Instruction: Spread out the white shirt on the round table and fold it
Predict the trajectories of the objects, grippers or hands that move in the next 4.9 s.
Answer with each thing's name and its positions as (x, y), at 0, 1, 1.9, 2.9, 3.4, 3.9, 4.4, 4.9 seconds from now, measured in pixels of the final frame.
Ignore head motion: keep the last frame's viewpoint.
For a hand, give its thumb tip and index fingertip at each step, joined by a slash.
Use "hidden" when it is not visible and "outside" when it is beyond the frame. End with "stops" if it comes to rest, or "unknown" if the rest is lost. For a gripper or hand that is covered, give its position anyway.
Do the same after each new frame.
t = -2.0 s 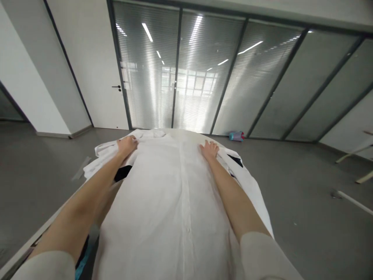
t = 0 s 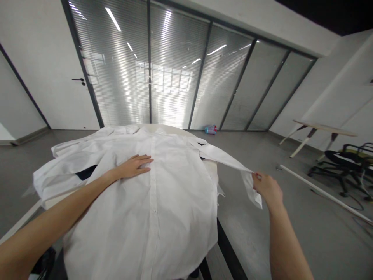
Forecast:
right hand: (253, 174)/(250, 176) (222, 158)/(221, 159) (216, 160)/(213, 155) (229, 151)/(228, 149) unknown

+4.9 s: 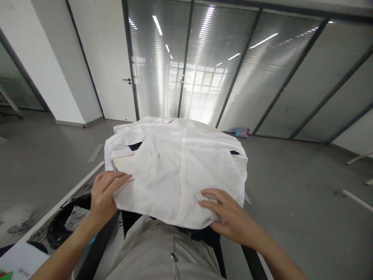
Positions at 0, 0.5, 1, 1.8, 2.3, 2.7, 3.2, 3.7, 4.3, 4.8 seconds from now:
white button-up shirt: (181, 173) (180, 149) (179, 156) (182, 177) (183, 178) (184, 177) (184, 176) stops
left hand: (122, 183)/(131, 178) (137, 155)/(123, 154) (142, 205)/(151, 204) (134, 193)/(124, 186) (135, 207)/(136, 200) (138, 201)/(135, 198) (122, 146)/(119, 144) (119, 143)/(124, 140) (102, 160)/(102, 159) (119, 141)/(119, 141)
right hand: (215, 216)/(199, 204) (214, 154)/(219, 163) (211, 158)/(213, 165) (229, 207)/(239, 217) (229, 210)/(223, 206) (234, 207)/(233, 205) (176, 150)/(178, 154) (140, 139)/(140, 138) (147, 137)/(146, 133) (177, 139)/(177, 134)

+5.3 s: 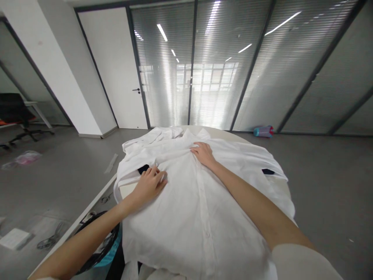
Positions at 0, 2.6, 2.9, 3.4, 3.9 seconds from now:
white button-up shirt: (199, 198) (205, 234) stops
crumpled white shirt: (157, 135) (201, 163) (203, 173) (197, 162) (185, 175)
left hand: (164, 178)/(166, 173) (200, 193)/(199, 179) (206, 187)/(215, 149) (172, 146)/(168, 148) (138, 184)/(146, 171)
right hand: (192, 151)/(190, 150) (218, 154)/(211, 158) (214, 168)/(214, 164) (239, 148)/(244, 151) (243, 191)/(237, 174)

